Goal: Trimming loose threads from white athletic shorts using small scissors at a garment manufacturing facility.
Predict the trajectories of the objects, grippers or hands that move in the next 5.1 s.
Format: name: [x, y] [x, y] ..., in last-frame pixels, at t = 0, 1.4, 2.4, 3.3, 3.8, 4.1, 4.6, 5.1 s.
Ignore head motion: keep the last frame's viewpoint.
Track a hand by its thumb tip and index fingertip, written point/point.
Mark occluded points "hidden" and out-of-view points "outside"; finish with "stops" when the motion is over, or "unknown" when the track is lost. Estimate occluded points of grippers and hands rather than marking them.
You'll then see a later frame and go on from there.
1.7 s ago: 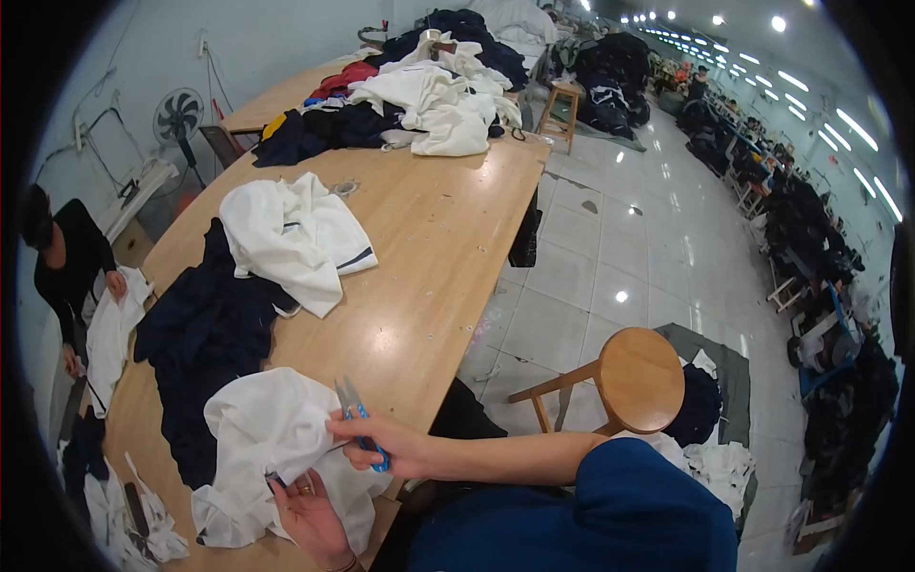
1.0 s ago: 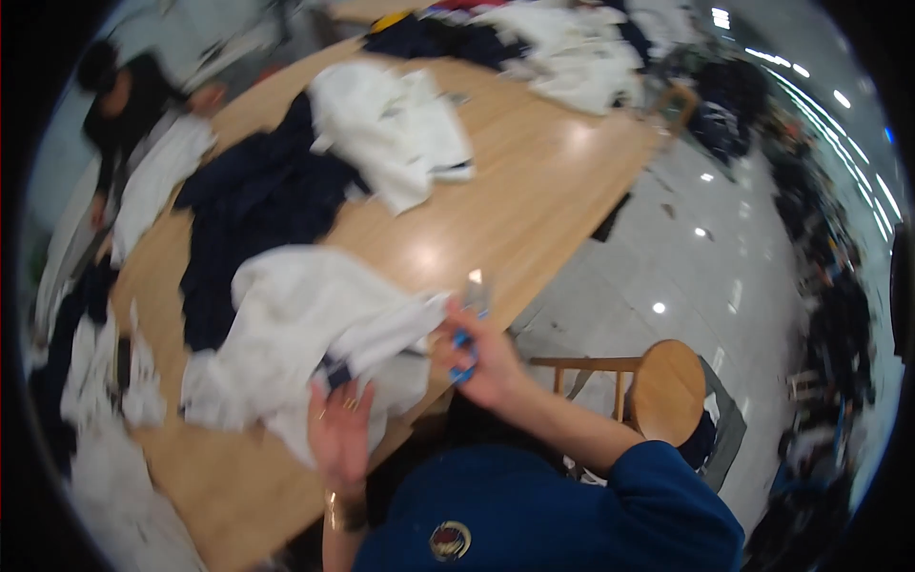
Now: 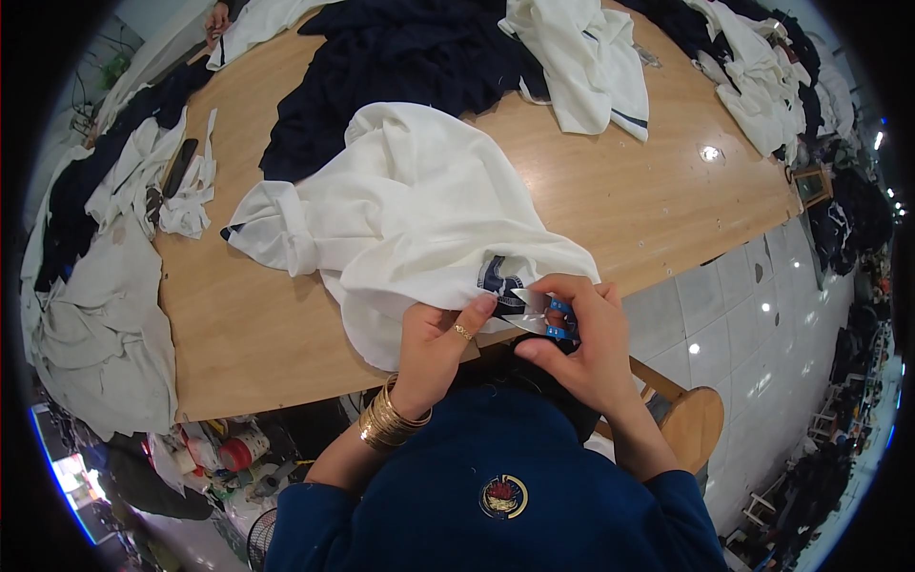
blue-handled thread snips: [543, 315] [539, 320] [568, 306] [549, 293] [555, 322] stops
left hand: [486, 302]/[494, 286] [494, 314]/[499, 302] [487, 307]/[495, 291] [491, 312]/[463, 253] [498, 315]/[469, 259] [501, 311]/[470, 256] [499, 307]/[476, 263] [500, 309]/[476, 263]
right hand: [525, 326]/[538, 291] [528, 330]/[547, 308] [536, 323]/[550, 302] [532, 309]/[557, 273] [539, 331]/[564, 307] stops

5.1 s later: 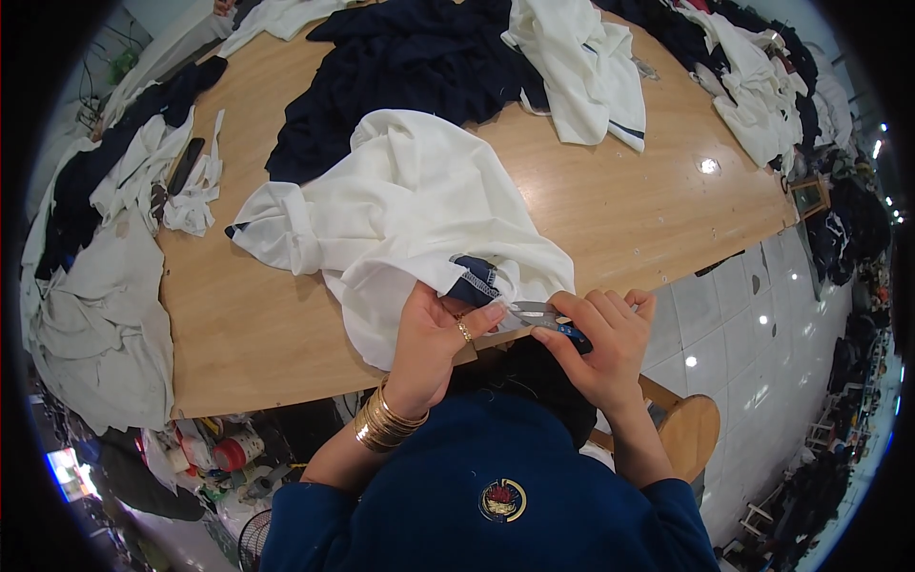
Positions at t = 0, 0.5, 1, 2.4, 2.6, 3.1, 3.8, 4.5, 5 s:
white shorts with navy stripes: [405, 226] [405, 227] [406, 227] [446, 250] [451, 254] [432, 248] [486, 231] [485, 224] [482, 224]
blue-handled thread snips: [552, 320] [551, 319] [547, 316] [654, 241] [648, 261] [672, 247] [655, 249] [541, 359] [531, 365]
left hand: [497, 308]/[475, 264] [500, 309]/[473, 258] [497, 308]/[470, 260] [405, 223]/[410, 212] [338, 170]/[348, 161] [327, 206]/[325, 185] [343, 324]/[342, 296] [435, 357]/[465, 322] [417, 307]/[420, 293]
right hand: [537, 330]/[561, 309] [535, 328]/[557, 306] [537, 322]/[556, 305] [622, 257]/[620, 257] [622, 300]/[617, 285] [634, 284]/[641, 266] [632, 246]/[632, 226] [513, 361]/[507, 350] [509, 362]/[506, 352]

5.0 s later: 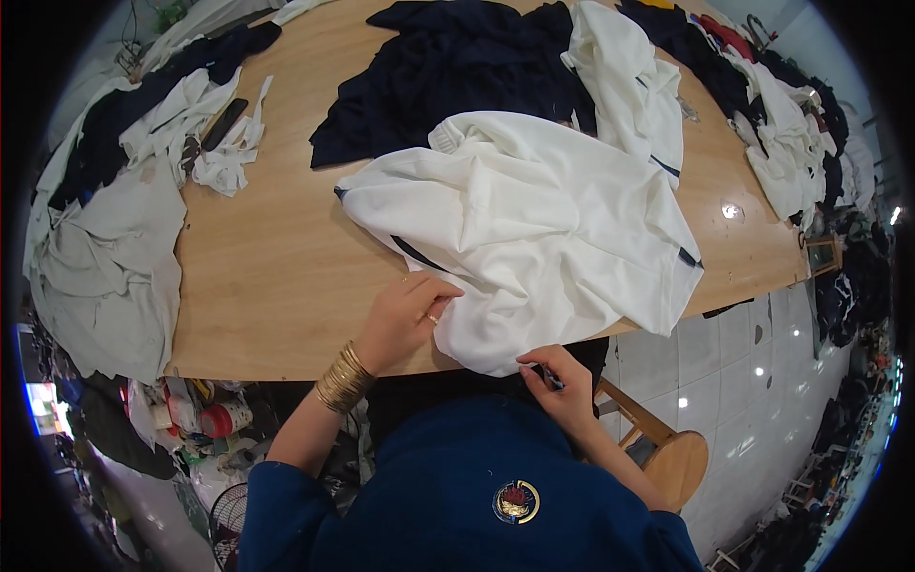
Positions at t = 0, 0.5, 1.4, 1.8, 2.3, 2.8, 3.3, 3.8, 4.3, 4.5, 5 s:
white shorts with navy stripes: [523, 233] [523, 232] [539, 211] [577, 234] [581, 231] [547, 305] [520, 253] [538, 270] [545, 268] stops
blue-handled thread snips: [548, 376] [551, 379] [677, 167] [793, 111] [812, 160] [727, 202] [595, 317] [653, 311] [620, 380] [616, 359] [629, 372]
left hand: [449, 302]/[454, 289] [458, 355]/[467, 328] [564, 102]/[575, 99] [431, 142]/[469, 143] [374, 128]/[421, 114] [543, 294]/[564, 233] [543, 279]/[562, 287] [563, 304]/[571, 315] [579, 308]/[579, 326] stops
right hand: [526, 370]/[525, 359] [528, 368]/[524, 359] [631, 167]/[631, 136] [743, 130]/[728, 109] [766, 173]/[766, 155] [673, 237]/[675, 221] [574, 298]/[592, 290] [632, 302]/[637, 297] [603, 344]/[605, 327] [607, 344]/[610, 324] [610, 354]/[606, 334]

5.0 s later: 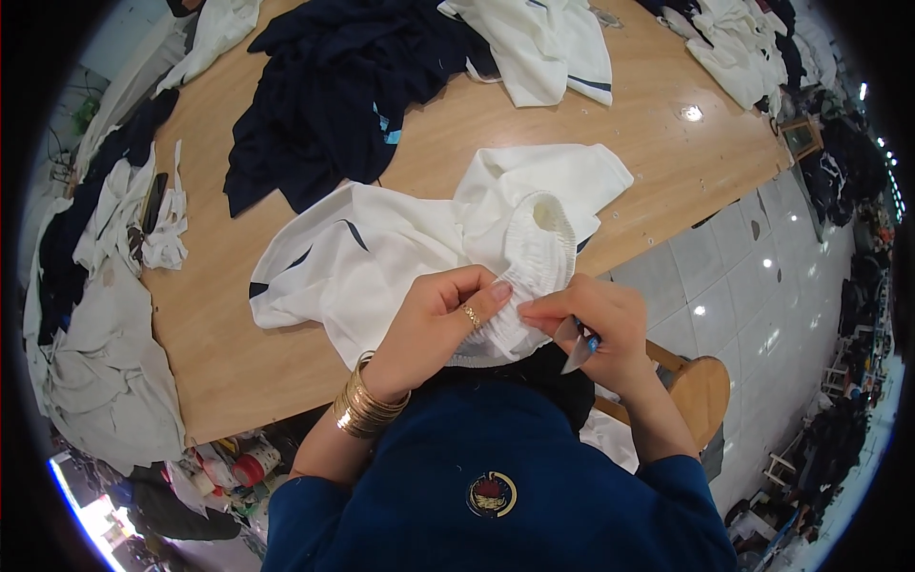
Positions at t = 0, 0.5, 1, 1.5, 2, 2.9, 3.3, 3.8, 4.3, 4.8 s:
white shorts with navy stripes: [446, 250] [438, 249] [438, 252] [431, 250] [429, 253] [426, 254] [425, 253] [409, 262] [405, 266] [421, 269]
blue-handled thread snips: [580, 343] [577, 315] [558, 317] [559, 322] [543, 338] [597, 310] [554, 280] [495, 342] [518, 347] [605, 161]
left hand: [503, 286]/[503, 307] [499, 287]/[502, 309] [499, 296]/[502, 315] [499, 293]/[490, 318] [513, 298]/[488, 316] [500, 294]/[489, 314] [492, 336]/[504, 309] [377, 275]/[345, 263] [368, 274]/[348, 249] [380, 322]/[404, 281]
right hand: [556, 325]/[537, 309] [557, 335]/[577, 293] [546, 338]/[569, 305] [546, 341]/[571, 308] [537, 357]/[560, 321] [540, 342]/[543, 298] [528, 324]/[505, 259] [490, 330]/[484, 311] [509, 314]/[499, 296] [597, 156]/[605, 137]

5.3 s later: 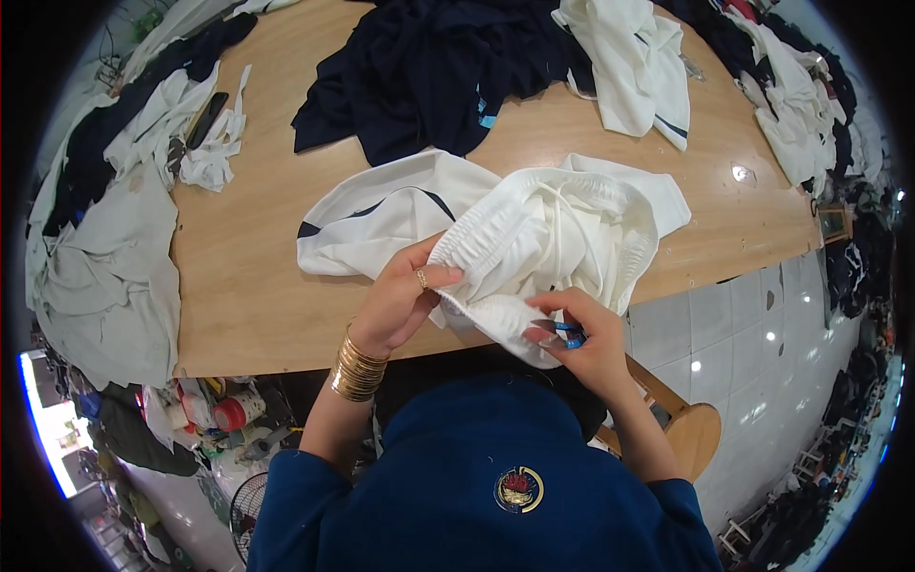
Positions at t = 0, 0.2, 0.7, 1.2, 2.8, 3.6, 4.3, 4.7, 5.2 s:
blue-handled thread snips: [558, 333] [576, 341] [556, 287] [572, 275] [568, 296] [661, 293] [602, 343] [616, 362] [608, 341]
left hand: [458, 274]/[477, 236] [474, 264]/[495, 231] [494, 276]/[493, 238] [531, 305]/[521, 292] [539, 316]/[528, 302] [533, 325]/[533, 306] [538, 320]/[530, 303] [539, 312]/[531, 297] [438, 219]/[419, 166]
right hand: [536, 333]/[536, 303] [538, 331]/[541, 306] [550, 284]/[545, 270] [545, 275]/[559, 257] [566, 308]/[591, 289] [602, 292]/[605, 271] [558, 326]/[571, 300] [568, 343]/[573, 343] [576, 316]/[588, 292]

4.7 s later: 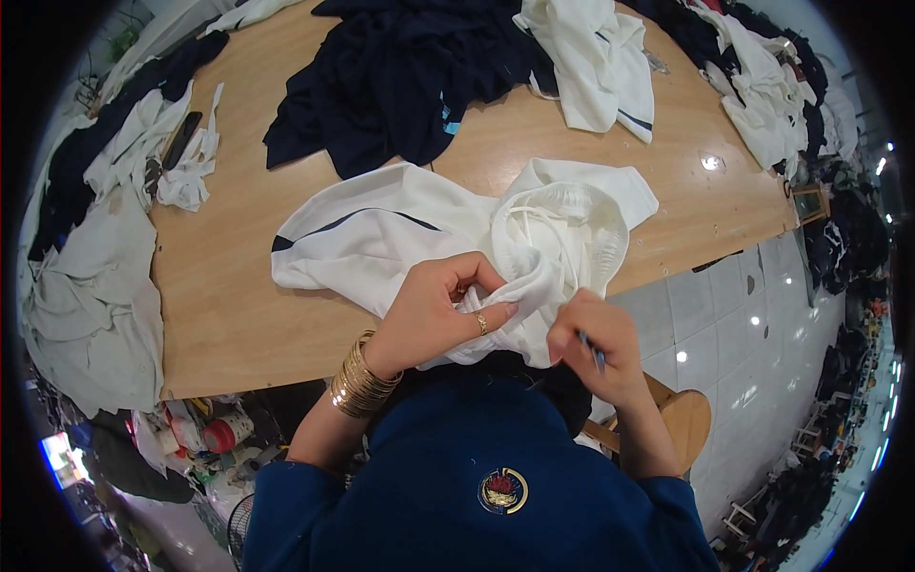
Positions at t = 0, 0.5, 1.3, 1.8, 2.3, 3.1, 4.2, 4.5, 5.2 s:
white shorts with navy stripes: [472, 237] [471, 235] [465, 238] [467, 238] [463, 239] stops
blue-handled thread snips: [590, 352] [582, 333] [607, 335] [602, 344] [545, 311] [617, 321] [625, 340] [616, 350] [618, 348]
left hand: [510, 309]/[501, 295] [405, 225]/[386, 175] [383, 225]/[424, 198] [402, 236]/[436, 207] [405, 231]/[442, 218] unknown
right hand: [541, 338]/[546, 337] [549, 311]/[557, 287] [579, 303]/[600, 290] [575, 308]/[590, 297] [541, 310]/[534, 277] [595, 283]/[608, 267] [593, 302]/[609, 287] [588, 307]/[600, 295] [586, 307]/[598, 290]

